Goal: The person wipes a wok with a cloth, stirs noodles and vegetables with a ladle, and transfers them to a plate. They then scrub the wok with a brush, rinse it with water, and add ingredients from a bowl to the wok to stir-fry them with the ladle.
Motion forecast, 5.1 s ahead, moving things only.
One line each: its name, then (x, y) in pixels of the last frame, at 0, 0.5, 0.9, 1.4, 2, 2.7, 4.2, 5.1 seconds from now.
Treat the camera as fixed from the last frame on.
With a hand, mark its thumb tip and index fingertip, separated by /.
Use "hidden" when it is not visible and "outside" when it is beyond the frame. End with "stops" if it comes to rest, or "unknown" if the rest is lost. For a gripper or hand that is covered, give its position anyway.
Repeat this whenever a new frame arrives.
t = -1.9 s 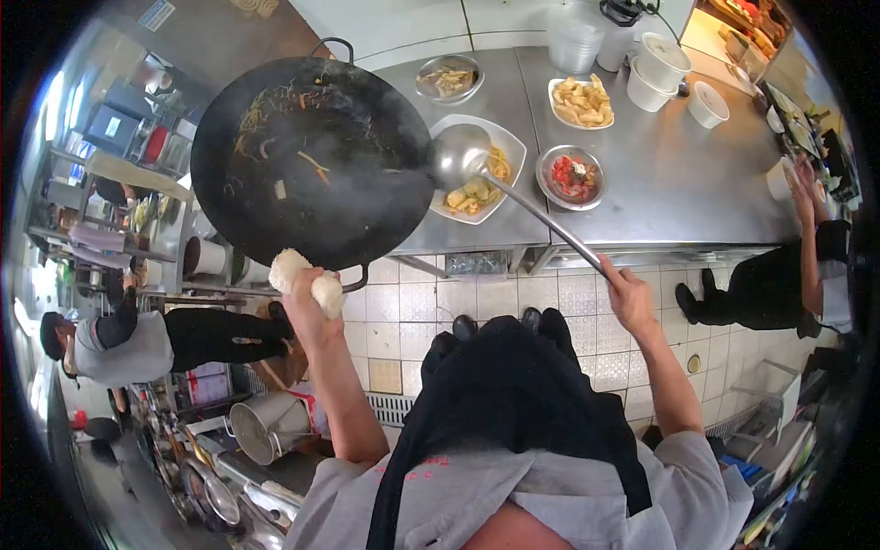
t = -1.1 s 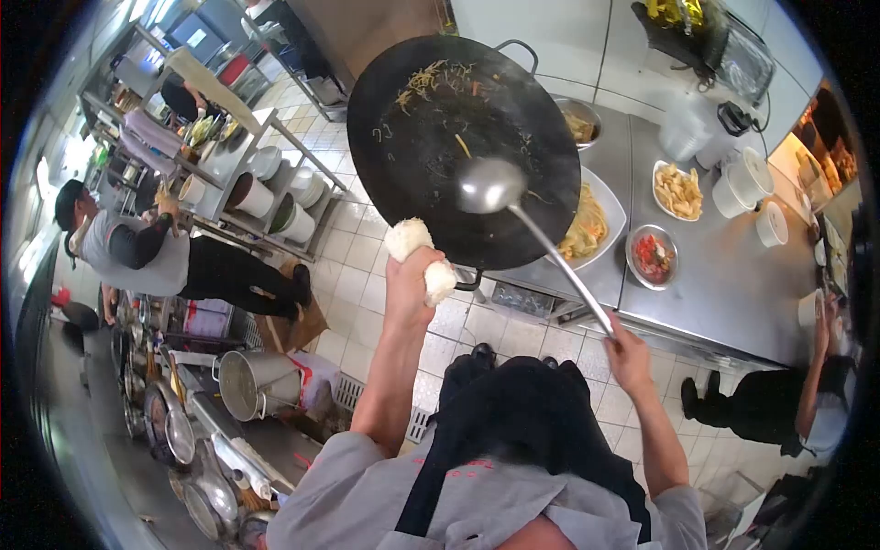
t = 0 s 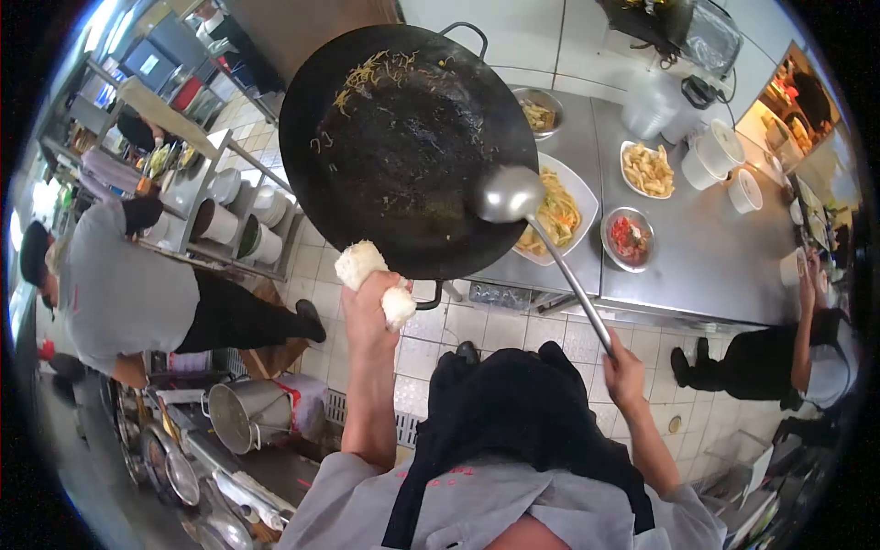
black wok: (408, 151) (400, 167) (384, 254) (335, 491) outside outside stops
long metal ladle: (553, 253) (611, 255) (550, 264) (444, 345) (319, 434) outside (228, 548) outside
rolled white cloth: (375, 280) (411, 308) (412, 423) outside outside outside (361, 527) (364, 510)
left hand: (389, 273)/(384, 268) (421, 297)/(413, 294) (417, 409)/(409, 401) outside outside outside (359, 535)/(357, 527) (364, 520)/(363, 511)
right hand: (606, 355)/(611, 325) (673, 344)/(673, 316) (625, 378)/(623, 372) (552, 395)/(568, 389) (405, 434)/(416, 423) outside (210, 512)/(213, 515) (219, 545)/(219, 544)

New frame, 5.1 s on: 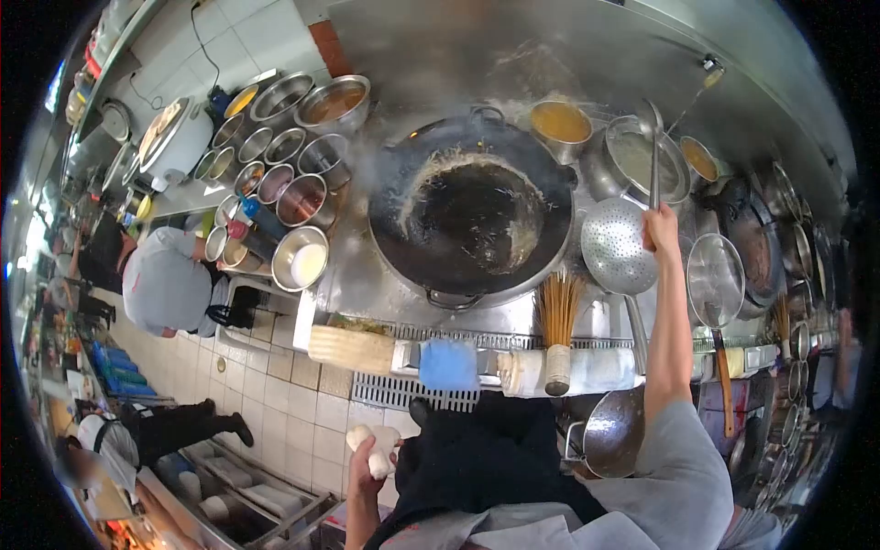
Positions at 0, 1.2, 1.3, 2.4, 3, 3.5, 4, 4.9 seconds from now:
long metal ladle: (655, 172) (609, 338) (607, 333) hidden hidden hidden hidden (610, 340)
rolled white cloth: (373, 448) (348, 420) (344, 418) (313, 449) (321, 441) (311, 433) (309, 440) (309, 416)
bamboo wok brush: (558, 330) (558, 330) (558, 330) (432, 182) (436, 239) (429, 242) (438, 236) (429, 188)
left hand: (369, 434)/(386, 430) (353, 411)/(360, 404) (349, 410)/(356, 403) (313, 440)/(317, 434) (320, 432)/(325, 425) (310, 424)/(314, 415) (308, 431)/(311, 423) (310, 412)/(317, 401)
right hand: (645, 207)/(646, 209) (590, 413)/(604, 391) (585, 406)/(602, 390) (438, 206)/(448, 191) (464, 267)/(457, 243) (456, 268)/(457, 245) (468, 268)/(471, 244) (444, 218)/(457, 200)

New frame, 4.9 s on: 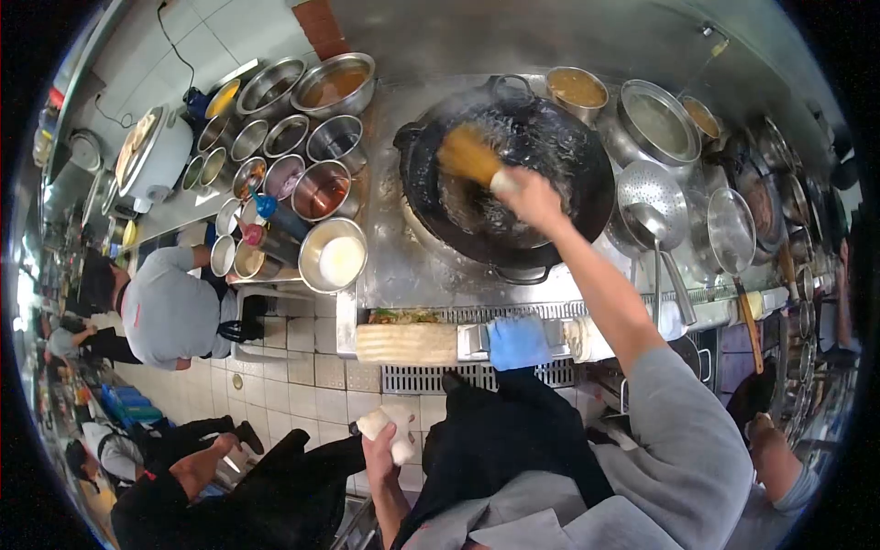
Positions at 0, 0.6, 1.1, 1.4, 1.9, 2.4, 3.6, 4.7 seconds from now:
black wok: (507, 177) (507, 177) (507, 177) (507, 177) (507, 177) (507, 177) (528, 182) (545, 181)
rolled white cloth: (389, 430) (384, 435) (374, 425) (383, 419) (391, 418) (410, 428) (505, 283) (470, 273)
bamboo wok brush: (478, 161) (464, 160) (522, 126) (531, 196) (557, 205) (557, 209) (642, 158) (632, 274)
left hand: (392, 426)/(392, 410) (387, 430)/(385, 416) (381, 420)/(380, 408) (388, 409)/(386, 397) (387, 410)/(388, 396) (406, 415)/(413, 401) (501, 251)/(512, 257) (485, 268)/(470, 243)
right hand: (504, 191)/(511, 172) (489, 186)/(497, 172) (537, 149)/(545, 141) (563, 229)/(561, 207) (589, 234)/(591, 221) (591, 236)/(588, 229) (674, 196)/(669, 180) (658, 301)/(657, 300)

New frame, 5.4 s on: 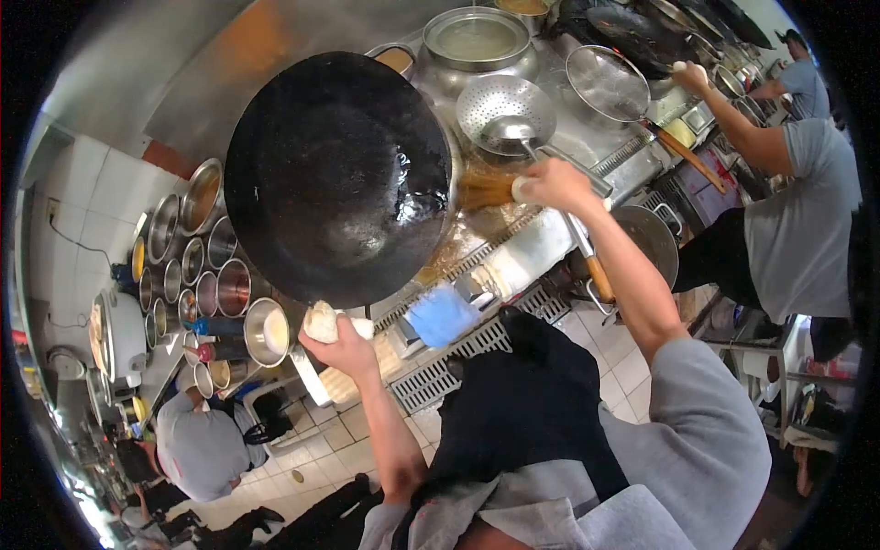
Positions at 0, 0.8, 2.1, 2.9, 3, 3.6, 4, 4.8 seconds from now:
black wok: (338, 179) (358, 186) stops
long metal ladle: (573, 220) (555, 190) (499, 135) (495, 79) (490, 91) (542, 180) stops
rolled white cloth: (334, 324) (367, 287) (421, 353) (423, 385) (422, 376) (414, 376) (412, 365) (390, 432)
bamboo wok brush: (495, 188) (507, 219) (507, 219) (507, 219) (507, 219) (507, 219) (500, 217) (309, 212)
left hand: (337, 316)/(314, 313) (366, 276)/(357, 273) (424, 339)/(410, 336) (420, 377)/(406, 375) (422, 365)/(407, 361) (418, 362)/(403, 359) (415, 353)/(399, 350) (387, 423)/(379, 422)
right hand: (525, 186)/(531, 178) (586, 267)/(593, 258) (587, 195)/(556, 183) (532, 102)/(533, 104) (541, 118)/(524, 116) (594, 261)/(588, 234) (533, 249)/(538, 219) (347, 225)/(336, 206)

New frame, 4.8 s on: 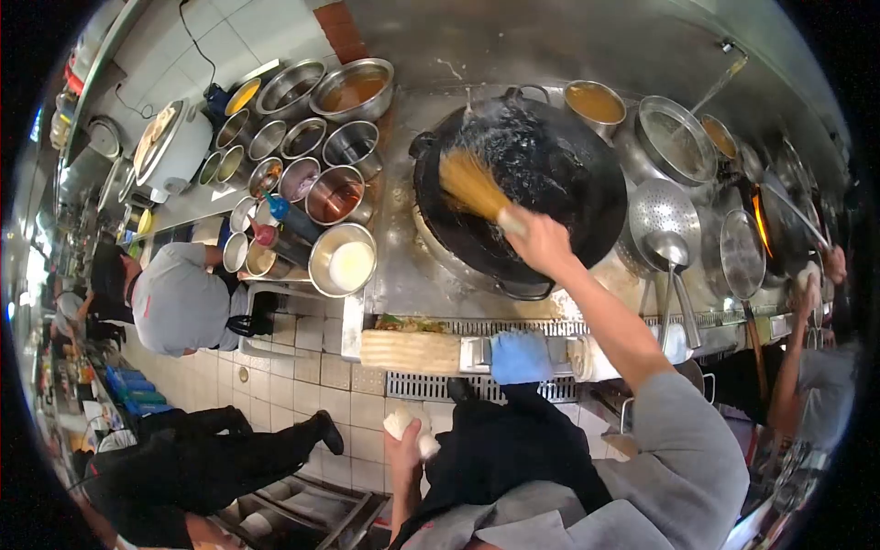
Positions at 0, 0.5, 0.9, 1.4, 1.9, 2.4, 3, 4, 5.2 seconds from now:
black wok: (520, 190) (520, 190) (520, 190) (520, 190) (520, 190) (520, 190) (526, 195) (541, 226) (517, 216)
rolled white cloth: (411, 432) (410, 420) (401, 430) (400, 424) (455, 388) (511, 299) (514, 298) (504, 351) (489, 360)
bamboo wok brush: (483, 192) (479, 178) (493, 226) (546, 175) (563, 145) (565, 139) (626, 166) (615, 249) (577, 249)
left hand: (416, 423)/(406, 417) (414, 412)/(405, 405) (406, 419)/(398, 412) (407, 413)/(397, 404) (465, 379)/(459, 368) (502, 282)/(515, 286) (520, 288)/(520, 288) (510, 342)/(516, 338) (491, 352)/(511, 346)
right hand: (513, 233)/(514, 208) (502, 211)/(511, 191) (527, 242)/(529, 220) (573, 189)/(576, 178) (583, 159)/(589, 160) (592, 154)/(592, 154) (659, 212)/(665, 189) (648, 332)/(661, 299) (614, 355)/(635, 310)

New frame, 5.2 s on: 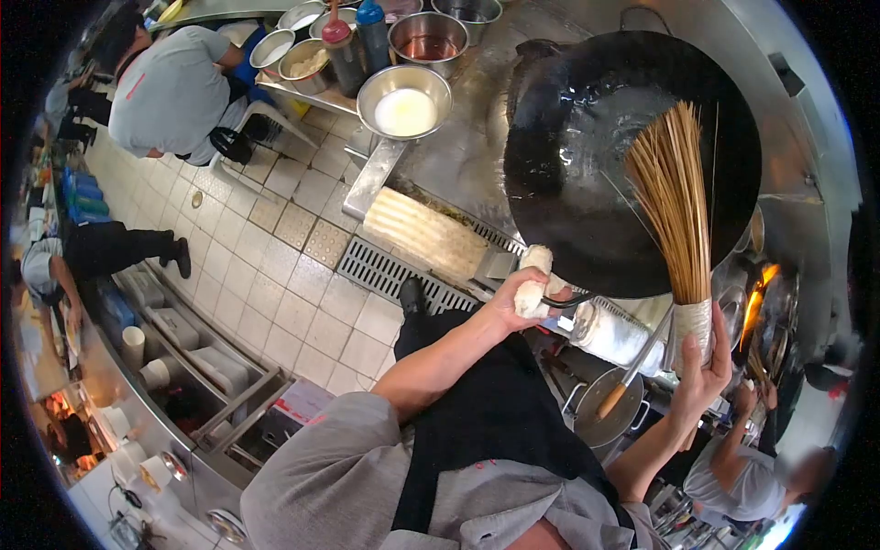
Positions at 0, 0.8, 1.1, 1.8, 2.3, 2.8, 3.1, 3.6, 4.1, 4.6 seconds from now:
black wok: (633, 165) (610, 157) (617, 154) (620, 159) (618, 159) (616, 156) (624, 155) (616, 142) stops
long metal ladle: (649, 344) (649, 344) (649, 344) (649, 344) (649, 344) (649, 344) (684, 336) (567, 51) outside (596, 86)
rolled white cloth: (532, 280) (555, 233) (565, 224) (535, 282) (528, 270) (556, 235) (570, 222) (471, 221) (435, 220) (430, 229)
bamboo wok brush: (681, 227) (659, 309) (624, 304) stops
left hand: (542, 274)/(560, 278) (571, 231)/(569, 231) (578, 220)/(576, 221) (542, 273)/(559, 281) (539, 262)/(555, 273) (569, 230)/(569, 230) (583, 217)/(583, 221) (473, 237)/(471, 204) (428, 247)/(434, 191) (385, 284)/(374, 250)
right hand: (693, 334)/(715, 306) (654, 358)/(658, 351) (647, 383)/(645, 377) (530, 342)/(544, 331) (531, 343)/(541, 333) (588, 378)/(572, 366) (640, 387)/(640, 389) (544, 180)/(545, 171) outside (601, 160)/(586, 135)

